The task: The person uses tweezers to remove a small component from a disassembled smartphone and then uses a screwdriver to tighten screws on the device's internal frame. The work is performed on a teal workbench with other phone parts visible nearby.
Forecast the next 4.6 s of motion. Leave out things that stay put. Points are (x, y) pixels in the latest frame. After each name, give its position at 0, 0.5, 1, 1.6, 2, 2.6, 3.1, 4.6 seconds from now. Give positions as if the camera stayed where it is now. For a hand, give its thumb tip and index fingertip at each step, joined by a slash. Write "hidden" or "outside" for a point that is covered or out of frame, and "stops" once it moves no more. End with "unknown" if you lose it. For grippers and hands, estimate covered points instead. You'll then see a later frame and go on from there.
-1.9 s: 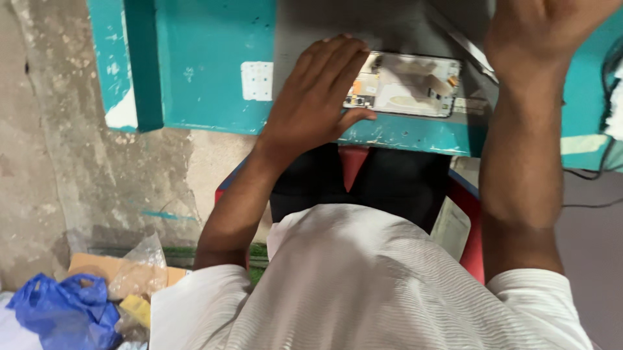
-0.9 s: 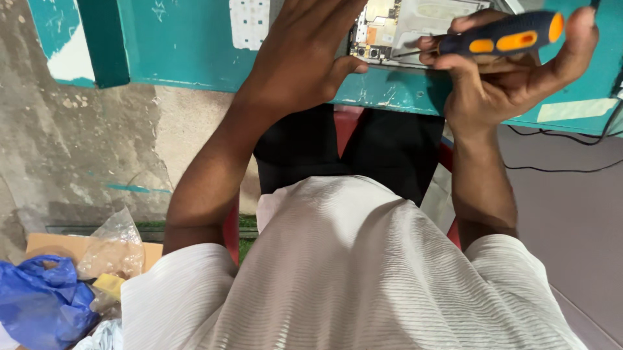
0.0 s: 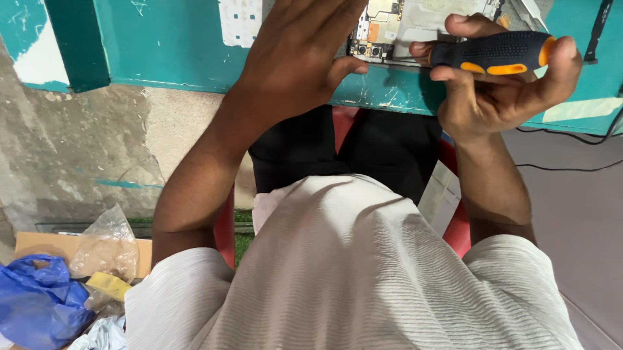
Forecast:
black and orange screwdriver: (482, 54) (474, 57) (470, 51) (472, 49) (456, 41) (439, 29) (439, 39) (459, 30)
left hand: (358, 71)/outside (358, 69)/outside (368, 63)/outside (366, 60)/outside stops
right hand: (438, 59)/(567, 55) (441, 62)/(557, 60) (442, 48)/(553, 45) (446, 51)/(559, 46) (437, 41)/(521, 20) (439, 33)/outside (421, 44)/(471, 16) (410, 66)/outside

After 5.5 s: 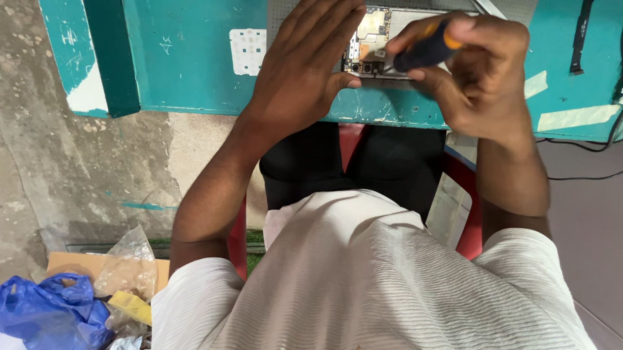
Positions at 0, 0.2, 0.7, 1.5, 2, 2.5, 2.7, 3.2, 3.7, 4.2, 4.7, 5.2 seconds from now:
black and orange screwdriver: (423, 52) (427, 55) (419, 44) (420, 41) (420, 39) (419, 35) (410, 58) (407, 54) (404, 53) (422, 45) (394, 63) (392, 64)
left hand: (358, 84)/(361, 9) (356, 83)/(359, 8) (354, 82)/(355, 7) (356, 83)/(359, 13) (355, 82)/(359, 14) (354, 82)/(357, 15) (353, 81)/(357, 15) (353, 80)/(355, 16) (351, 81)/(354, 17) stops
right hand: (402, 82)/(456, 26) (394, 81)/(464, 24) (393, 63)/(448, 14) (396, 67)/(456, 16) (394, 70)/(456, 8) (391, 79)/(448, 12) (385, 77)/(425, 40) (394, 75)/(434, 33) (394, 69)/(424, 29) (388, 63)/(473, 23) (368, 76)/(430, 48) (365, 77)/(426, 49)

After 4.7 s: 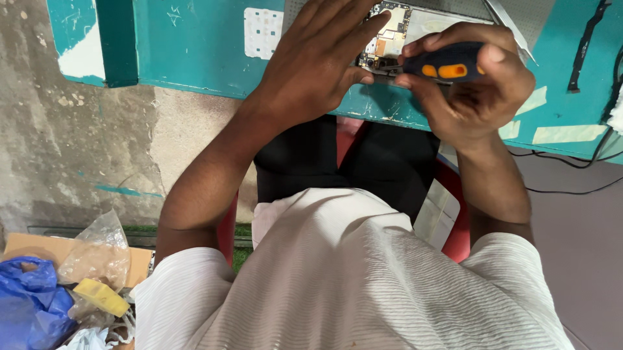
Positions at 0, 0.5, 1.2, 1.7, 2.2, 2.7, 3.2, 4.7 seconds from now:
black and orange screwdriver: (435, 64) (433, 64) (429, 62) (426, 51) (416, 65) (440, 46) (437, 53) (431, 56)
left hand: (373, 79)/(383, 13) (372, 80)/(383, 14) (365, 73)/(383, 11) (367, 70)/(383, 4) (365, 67)/(384, 4) (369, 65)/(387, 0) (369, 65)/(389, 3) (371, 64)/(391, 5)
right hand: (397, 74)/(489, 52) (394, 75)/(484, 53) (404, 72)/(443, 41) (392, 72)/(457, 25) (410, 64)/(419, 57) (411, 55)/(483, 29) (400, 68)/(468, 37) (403, 75)/(471, 39)

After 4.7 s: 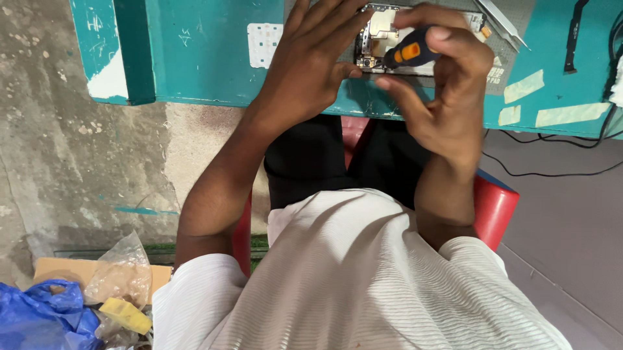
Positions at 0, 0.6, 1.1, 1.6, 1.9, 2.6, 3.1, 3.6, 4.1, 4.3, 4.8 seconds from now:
black and orange screwdriver: (408, 52) (413, 46) (421, 53) (424, 54) (420, 54) (417, 54) (409, 60) (412, 50) (418, 43) (419, 48) (422, 62)
left hand: (357, 66)/(369, 8) (358, 69)/(368, 12) (359, 73)/(366, 7) (359, 73)/(367, 2) (355, 73)/(364, 4) (357, 75)/(362, 3) (359, 77)/(364, 4) (356, 75)/(365, 14) (362, 79)/(371, 56) (362, 79)/(370, 59) (365, 75)/(356, 68)
right hand: (387, 72)/(440, 32) (385, 73)/(450, 28) (382, 75)/(457, 34) (387, 71)/(468, 36) (386, 76)/(455, 39) (386, 80)/(457, 39) (379, 83)/(441, 44) (390, 69)/(448, 33) (387, 72)/(461, 30) (385, 69)/(463, 32) (395, 74)/(474, 50)

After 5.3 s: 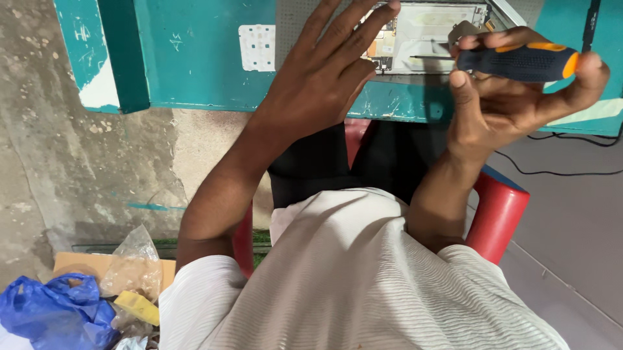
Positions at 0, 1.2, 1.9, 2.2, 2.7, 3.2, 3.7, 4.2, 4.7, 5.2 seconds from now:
black and orange screwdriver: (501, 61) (429, 93) (396, 96) (391, 93) (421, 35) (374, 9) (521, 35) (455, 12) (462, 31) (448, 44)
left hand: (355, 78)/(348, 76) (366, 73)/(362, 64) (362, 68)/(372, 55) (361, 67)/(381, 47) (355, 27)/(351, 20) (339, 13)/(345, 2) (371, 79)/outside (368, 78)/outside stops
right hand: (447, 73)/(592, 68) (405, 84)/(418, 69) (386, 77)/(394, 72) (386, 77)/(393, 71) (410, 45)/(419, 27) (374, 21)/outside (494, 54)/outside (426, 25)/outside (418, 40)/(553, 16) (409, 50)/(543, 38)

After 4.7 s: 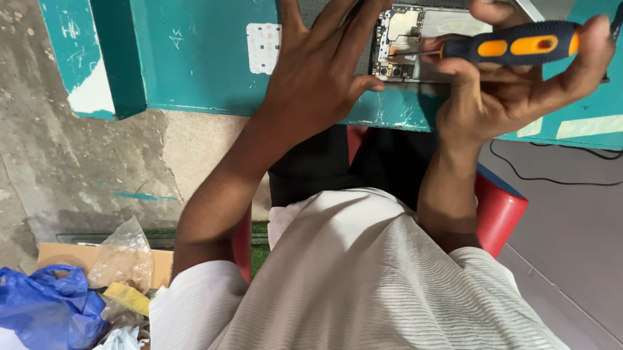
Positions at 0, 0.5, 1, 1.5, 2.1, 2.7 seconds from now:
black and orange screwdriver: (494, 48) (476, 59) (464, 66) (457, 67) (428, 53) (427, 42)
right hand: (443, 51)/(601, 44) (431, 59)/(583, 63) (428, 74)/(551, 72) (421, 74)/(534, 71) (400, 64)/(469, 28) (413, 51)/(463, 22)

